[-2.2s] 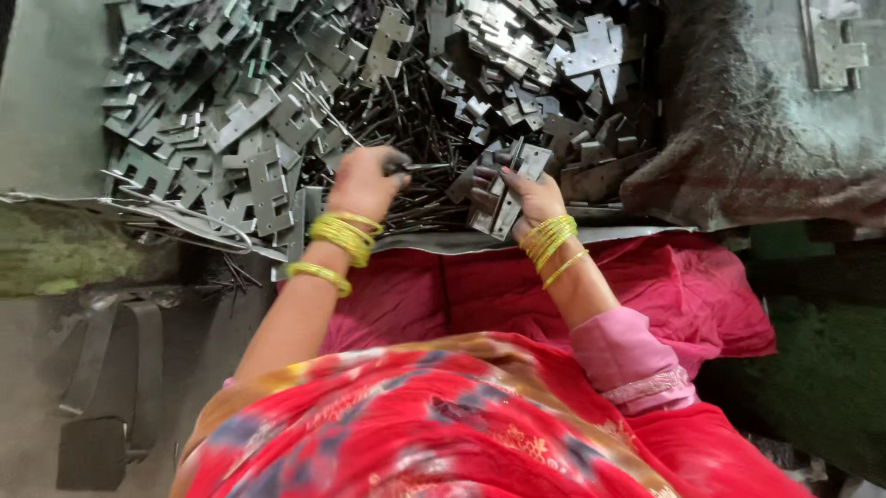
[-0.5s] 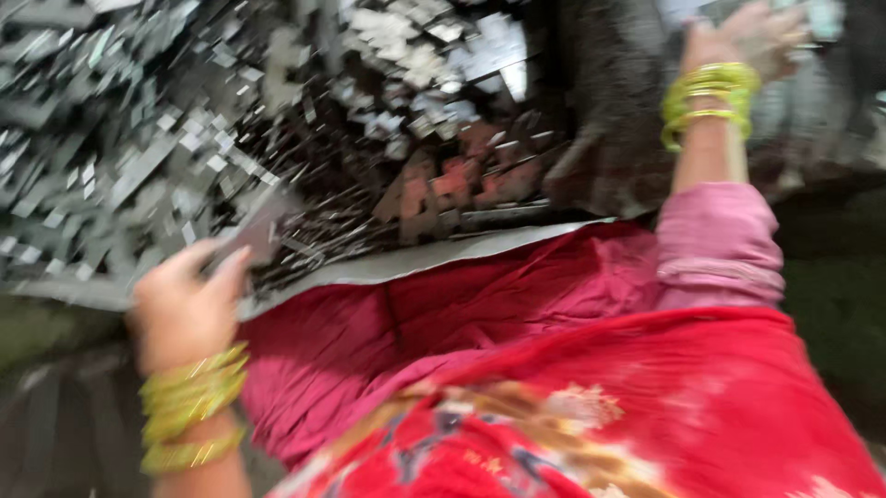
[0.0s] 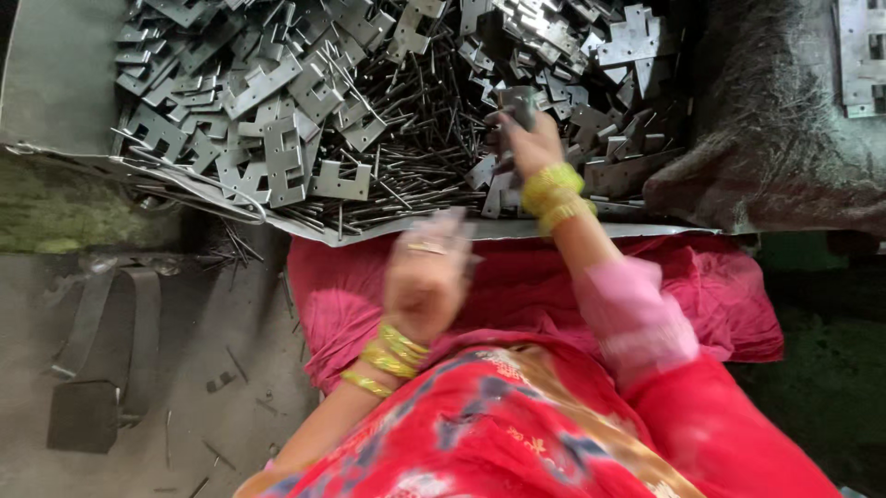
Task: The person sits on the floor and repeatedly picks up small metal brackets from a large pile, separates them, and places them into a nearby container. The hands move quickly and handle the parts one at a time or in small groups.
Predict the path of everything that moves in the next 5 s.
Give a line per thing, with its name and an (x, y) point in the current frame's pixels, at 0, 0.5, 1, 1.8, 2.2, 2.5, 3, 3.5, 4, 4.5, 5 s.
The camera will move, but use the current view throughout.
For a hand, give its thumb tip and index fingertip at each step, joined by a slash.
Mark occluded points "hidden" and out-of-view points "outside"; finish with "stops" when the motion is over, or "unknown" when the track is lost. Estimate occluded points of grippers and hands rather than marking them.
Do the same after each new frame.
notched steel hinge leaf: (516, 108) (618, 63) (613, 166) (524, 177) (514, 184) (451, 220) outside hidden hidden hidden hidden
notched steel hinge leaf: (342, 181) (342, 181) (342, 181) (342, 181) (342, 181) (342, 181) (374, 153) (406, 124) (453, 146) (868, 35) (513, 172)
notched steel hinge leaf: hidden hidden hidden (482, 177) (487, 195) (447, 224) hidden hidden hidden hidden hidden
left hand: (464, 257)/(460, 225) (462, 180)/(459, 184) (482, 168)/(480, 166) (474, 137)/(471, 126) (497, 158)/(481, 120) (443, 235)/(445, 216) (354, 180)/(342, 162) (360, 153)/(353, 136) (387, 198)/(379, 185) (531, 132)/(529, 127) (465, 138)/(466, 116)
right hand: (497, 128)/(496, 132) (605, 67)/(615, 74) (621, 138)/(606, 133) (526, 148)/(507, 148) (512, 157)/(490, 154) (476, 195)/(486, 155) (816, 31)/(866, 30) (497, 179)/(465, 181) (474, 144)/(475, 145) (792, 51)/(836, 25) (511, 143)/(497, 143)

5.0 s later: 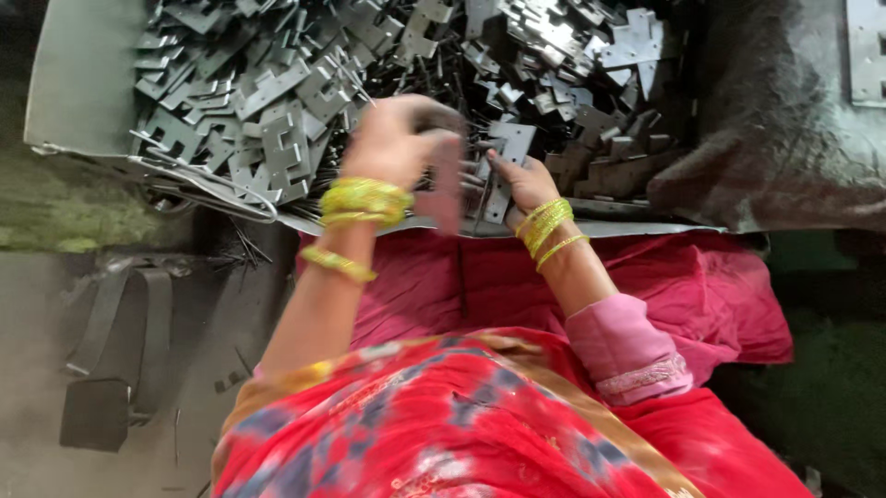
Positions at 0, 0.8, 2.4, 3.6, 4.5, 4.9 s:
notched steel hinge leaf: (501, 173) (456, 206) hidden hidden hidden hidden
notched steel hinge leaf: (443, 187) (449, 218) hidden hidden hidden hidden
notched steel hinge leaf: hidden hidden (657, 46) (474, 193) hidden hidden
left hand: (450, 139)/(451, 117) (426, 214)/(433, 193) (506, 156)/(504, 153) (459, 205)/(454, 185) (356, 115)/(358, 116) (341, 143)/(336, 137)
right hand: (499, 145)/(486, 144) (475, 210)/(474, 178) (659, 60)/(652, 58) (499, 168)/(523, 121) (511, 155)/(537, 109) (427, 121)/(425, 116)

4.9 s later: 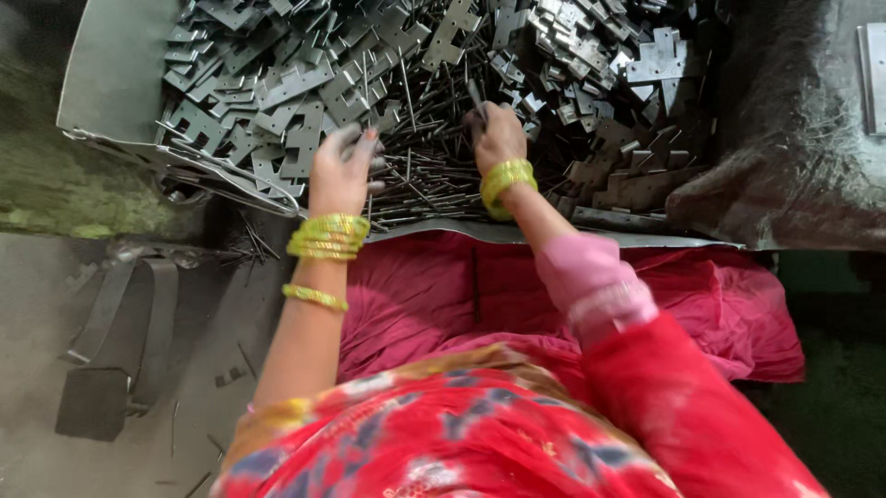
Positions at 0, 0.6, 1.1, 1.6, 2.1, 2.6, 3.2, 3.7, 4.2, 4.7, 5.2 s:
notched steel hinge leaf: (475, 102) (726, 135) (564, 181) (516, 175) outside hidden hidden hidden hidden hidden hidden
notched steel hinge leaf: hidden hidden (491, 134) (501, 193) hidden hidden hidden hidden hidden hidden hidden
notched steel hinge leaf: hidden hidden hidden hidden hidden (418, 126) (503, 152) (677, 160) (556, 182) (508, 177) (759, 98)
notched steel hinge leaf: hidden hidden hidden hidden hidden hidden hidden hidden (514, 122) (499, 191) (739, 108)
left hand: (381, 139)/(375, 133) (585, 119)/(568, 123) (476, 151)/(468, 129) (496, 201)/(496, 190) (343, 110)/(346, 102) (394, 148)/(375, 124) (446, 163)/(439, 153) (586, 77)/(581, 68) (500, 135)/(497, 121) (493, 200)/(495, 176) (400, 140)/(387, 118)
right hand: (462, 125)/(461, 120) (722, 140)/(734, 122) (562, 152)/(554, 150) (530, 155)/(565, 113) (839, 85)/(870, 83) (501, 158)/(478, 176) (518, 113)/(531, 119) (672, 133)/(675, 123) (575, 151)/(554, 150) (522, 163)/(545, 127) (755, 141)/(769, 130)

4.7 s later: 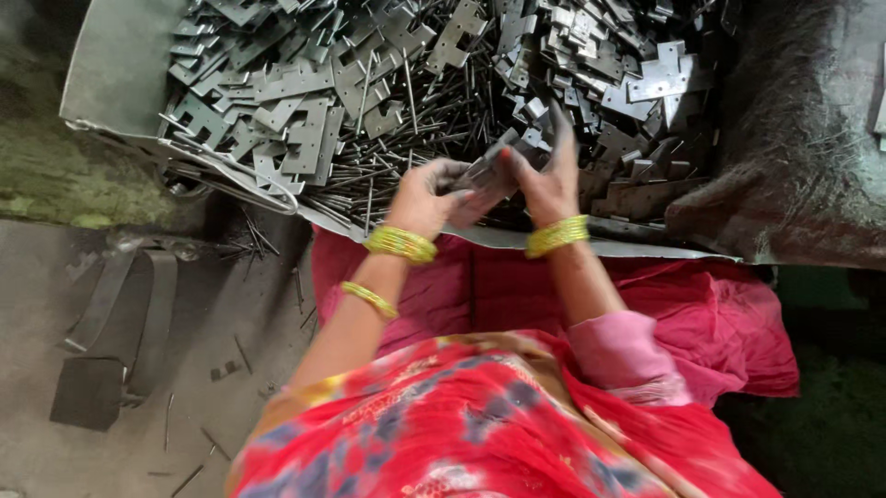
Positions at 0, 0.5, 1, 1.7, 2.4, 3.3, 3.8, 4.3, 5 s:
notched steel hinge leaf: (487, 177) (726, 93) hidden hidden hidden hidden hidden hidden hidden
notched steel hinge leaf: (479, 191) (707, 103) hidden hidden hidden hidden hidden hidden hidden
notched steel hinge leaf: hidden hidden hidden (585, 110) (532, 146) (618, 146) (587, 162) (543, 151) outside
notched steel hinge leaf: hidden hidden hidden hidden hidden (466, 126) (558, 159) (525, 169) hidden
left hand: (474, 200)/(476, 176) (382, 144)/(369, 123) (502, 133)/(485, 143) (496, 163)/(481, 155) (524, 85)/(516, 73) (460, 130)/(458, 127) (555, 123)/(549, 114) (518, 190)/(519, 191) (428, 167)/(413, 132)
right hand: (500, 163)/(520, 127) (724, 134)/(738, 124) (809, 72)/(878, 29) (563, 118)/(559, 127) (547, 156)/(546, 150) (574, 149)/(566, 142) (592, 144)/(563, 146) (535, 155)/(547, 136) (851, 70)/outside

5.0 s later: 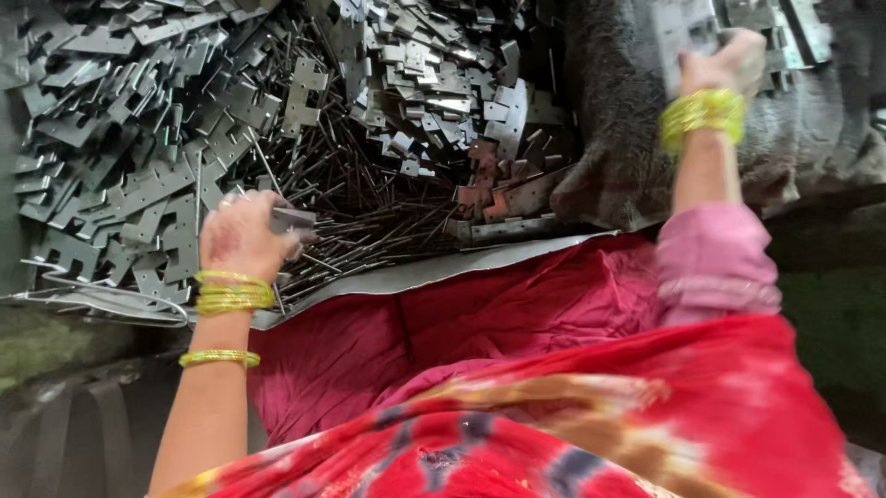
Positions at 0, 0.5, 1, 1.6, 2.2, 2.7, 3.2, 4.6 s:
notched steel hinge leaf: (685, 41) (691, 59) (691, 59) (691, 59) hidden hidden hidden hidden
notched steel hinge leaf: (291, 221) (418, 206) (369, 170) (546, 204) (391, 240) (430, 219) hidden hidden
notched steel hinge leaf: hidden hidden hidden hidden hidden hidden (200, 198) (483, 186)
left hand: (304, 240)/(278, 210) (377, 235)/(371, 232) (323, 238)/(326, 235) (486, 133)/(467, 135) (380, 263)/(369, 254) (252, 236)/(254, 235) (185, 210)/(191, 216) (355, 173)/(346, 170)
right hand: (672, 50)/(715, 41) (387, 241)/(378, 244) (404, 171)/(400, 172) (541, 183)/(533, 175) (374, 225)/(370, 216) (451, 218)/(448, 202) (611, 54)/(656, 26) (487, 155)/(484, 163)

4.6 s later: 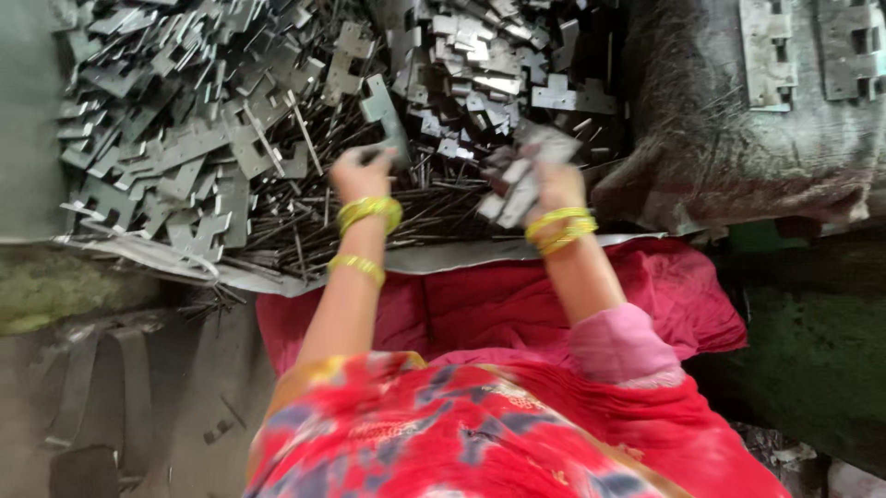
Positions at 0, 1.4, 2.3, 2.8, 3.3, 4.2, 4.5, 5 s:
notched steel hinge leaf: (526, 173) (635, 117) hidden hidden hidden hidden hidden hidden
notched steel hinge leaf: hidden hidden (414, 214) (547, 191) (613, 178) (469, 198) (432, 207) (588, 110)
left hand: (398, 148)/(389, 144) (296, 185)/(296, 176) (348, 200)/(351, 198) (482, 106)/(448, 105) (506, 133)/(494, 137) (450, 193)/(429, 177) (426, 240)/(429, 238) (288, 209)/(268, 212)
right hand: (535, 141)/(529, 150) (649, 145)/(666, 156) (411, 207)/(397, 210) (540, 179)/(535, 170) (613, 161)/(611, 148) (474, 178)/(464, 179) (430, 198)/(435, 179) (601, 142)/(615, 134)

